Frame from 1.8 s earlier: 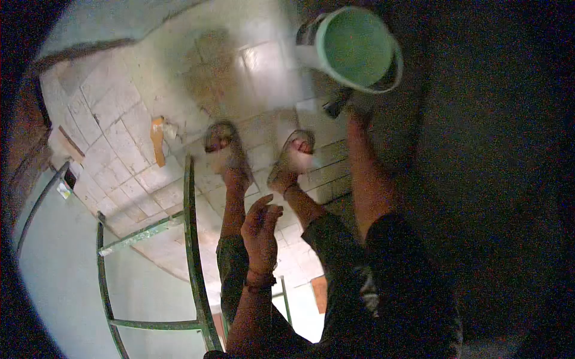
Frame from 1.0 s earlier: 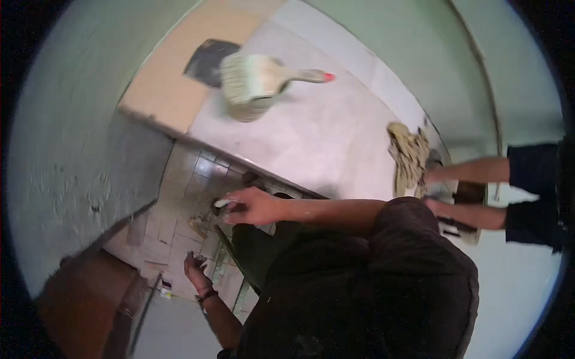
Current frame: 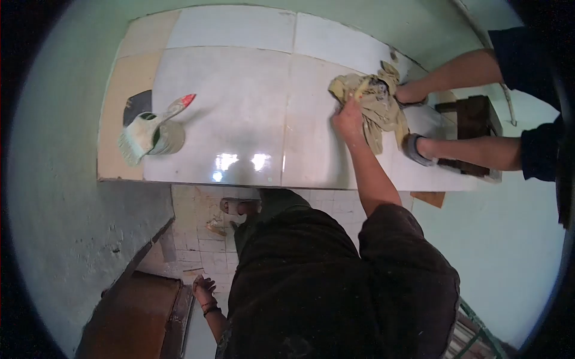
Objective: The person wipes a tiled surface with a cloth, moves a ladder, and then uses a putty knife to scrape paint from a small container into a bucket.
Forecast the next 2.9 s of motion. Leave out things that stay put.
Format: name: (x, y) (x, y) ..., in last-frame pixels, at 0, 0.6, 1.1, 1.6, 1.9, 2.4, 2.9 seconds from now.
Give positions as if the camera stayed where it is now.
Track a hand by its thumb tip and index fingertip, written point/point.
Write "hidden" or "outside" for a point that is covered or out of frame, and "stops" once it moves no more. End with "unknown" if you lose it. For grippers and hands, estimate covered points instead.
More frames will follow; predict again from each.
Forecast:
khaki cloth: (375, 106) (382, 68) hidden hidden hidden (300, 128) (304, 119)
left hand: (200, 275)/(202, 275) (231, 260)/(229, 258) unknown
right hand: (341, 108)/(350, 93) (345, 61)/(355, 51) unknown

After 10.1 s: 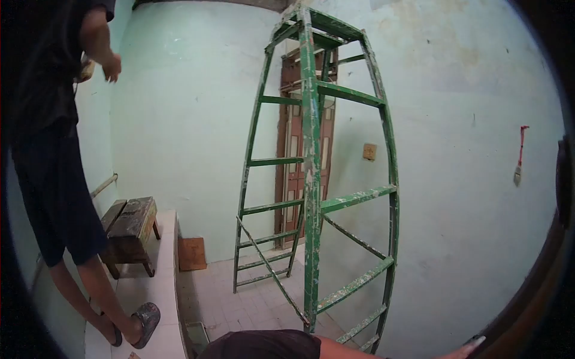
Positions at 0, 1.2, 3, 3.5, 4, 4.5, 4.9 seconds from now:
green stepladder: (312, 188) (312, 188) (297, 157) (282, 208) (283, 211) stops
left hand: outside/(465, 339) (348, 335)/(347, 328) (273, 210)/(270, 214) stops

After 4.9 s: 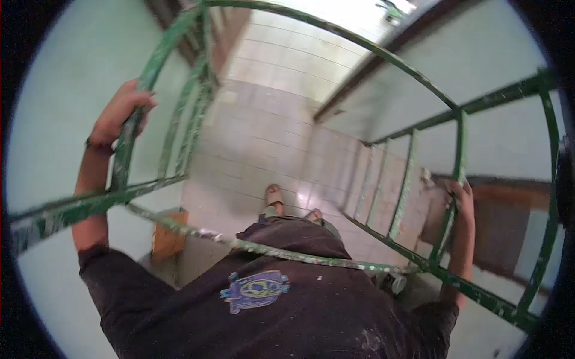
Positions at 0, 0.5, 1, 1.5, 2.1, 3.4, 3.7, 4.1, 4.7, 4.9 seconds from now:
green stepladder: (301, 144) (358, 142) (341, 98) outside (504, 260) (504, 260) (504, 260) hidden hidden hidden
wide paintbrush with red-tipped handle: hidden hidden hidden hidden (487, 326) (420, 344) (423, 337) (434, 330) (450, 322) (452, 323)
small ribbed green paint container: hidden hidden hidden hidden (434, 324) (434, 324) (434, 323) (463, 314) (485, 297) (492, 291)
left hand: (152, 97)/(150, 93) (155, 97)/(153, 90) (105, 96)/(118, 92) outside (475, 290)/(484, 281) (434, 322)/(440, 321) (433, 320)/(437, 322) (461, 315)/(464, 315) (479, 300)/(486, 296) (486, 296)/(491, 289)
right hand: (454, 183)/(453, 177) (453, 182)/(453, 178) (459, 186)/(457, 180) (456, 193)/(454, 181) (455, 240)/(447, 242) (431, 346)/(430, 344) (431, 338)/(430, 336) (441, 334)/(441, 332) (455, 333)/(455, 330) (460, 332)/(460, 329)

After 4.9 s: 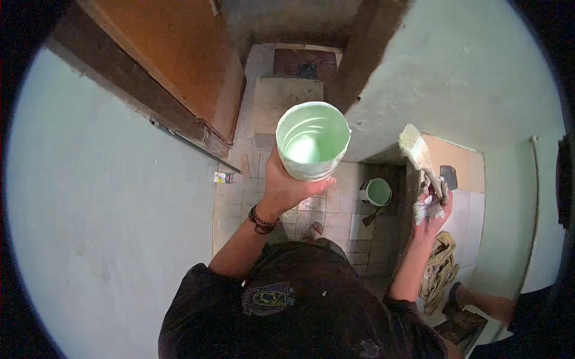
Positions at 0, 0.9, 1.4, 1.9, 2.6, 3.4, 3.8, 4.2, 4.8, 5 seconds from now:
wide paintbrush with red-tipped handle: (420, 157) (422, 160) (422, 160) (445, 157) (424, 154) (370, 180) (373, 180) (366, 181) (362, 184) (362, 184)
small ribbed green paint container: (313, 141) (311, 119) (302, 114) (334, 114) (360, 131) (337, 191) (333, 190) stops
putty knife with cream handle: (371, 217) (371, 217) (371, 217) (371, 217) (371, 217) (371, 217) (371, 217) (371, 217) (369, 217) (358, 220)
left hand: (333, 184)/(308, 137) (322, 169)/(299, 119) (311, 161)/(288, 114) (333, 145)/(332, 111) (360, 151)/(359, 135) (333, 199)/(335, 186) (330, 196)/(334, 184) (326, 199)/(330, 184) (319, 190)/(325, 181) (311, 180)/(317, 178)
right hand: (449, 187)/(440, 178) (448, 199)/(442, 183) (449, 204)/(442, 188) (455, 208)/(454, 194) (408, 212)/(407, 202) (370, 199)/(375, 198) (374, 194)/(379, 193) (369, 193)/(374, 192) (363, 218)/(366, 216) (350, 223)/(349, 226)

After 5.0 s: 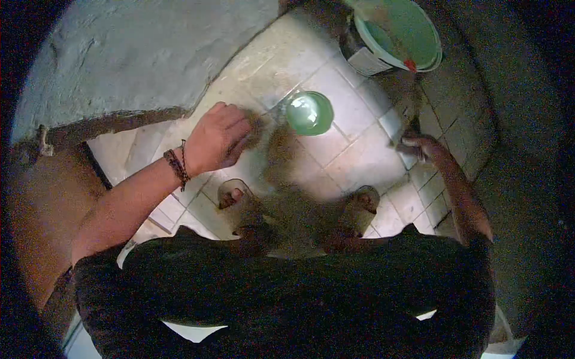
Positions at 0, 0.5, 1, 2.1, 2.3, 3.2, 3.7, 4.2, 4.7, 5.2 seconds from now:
small ribbed green paint container: (308, 113) (308, 113) (308, 110) (306, 107) (306, 106) (308, 107) (295, 86) (307, 107) (307, 109) (312, 116)
putty knife with cream handle: (411, 121) (397, 133) (345, 163) (325, 138) (329, 131) (353, 131) (321, 163) (347, 148) (348, 140) (391, 154)
left hand: (244, 143)/(253, 126) (290, 137)/(297, 127) (288, 133)/(296, 128) (292, 135)/(297, 130) (291, 136)/(298, 128) (291, 127)/(298, 121) (289, 113)/(289, 109) (294, 131)/(297, 128) (296, 128)/(299, 127) (296, 133)/(298, 112)
right hand: (406, 140)/(402, 143) (351, 155)/(353, 155) (312, 147)/(313, 143) (303, 135)/(304, 131) (304, 132)/(307, 129) (315, 128)/(312, 135) (298, 157)/(297, 159) (312, 135)/(311, 136) (315, 126)/(309, 132) (365, 136)/(363, 138)

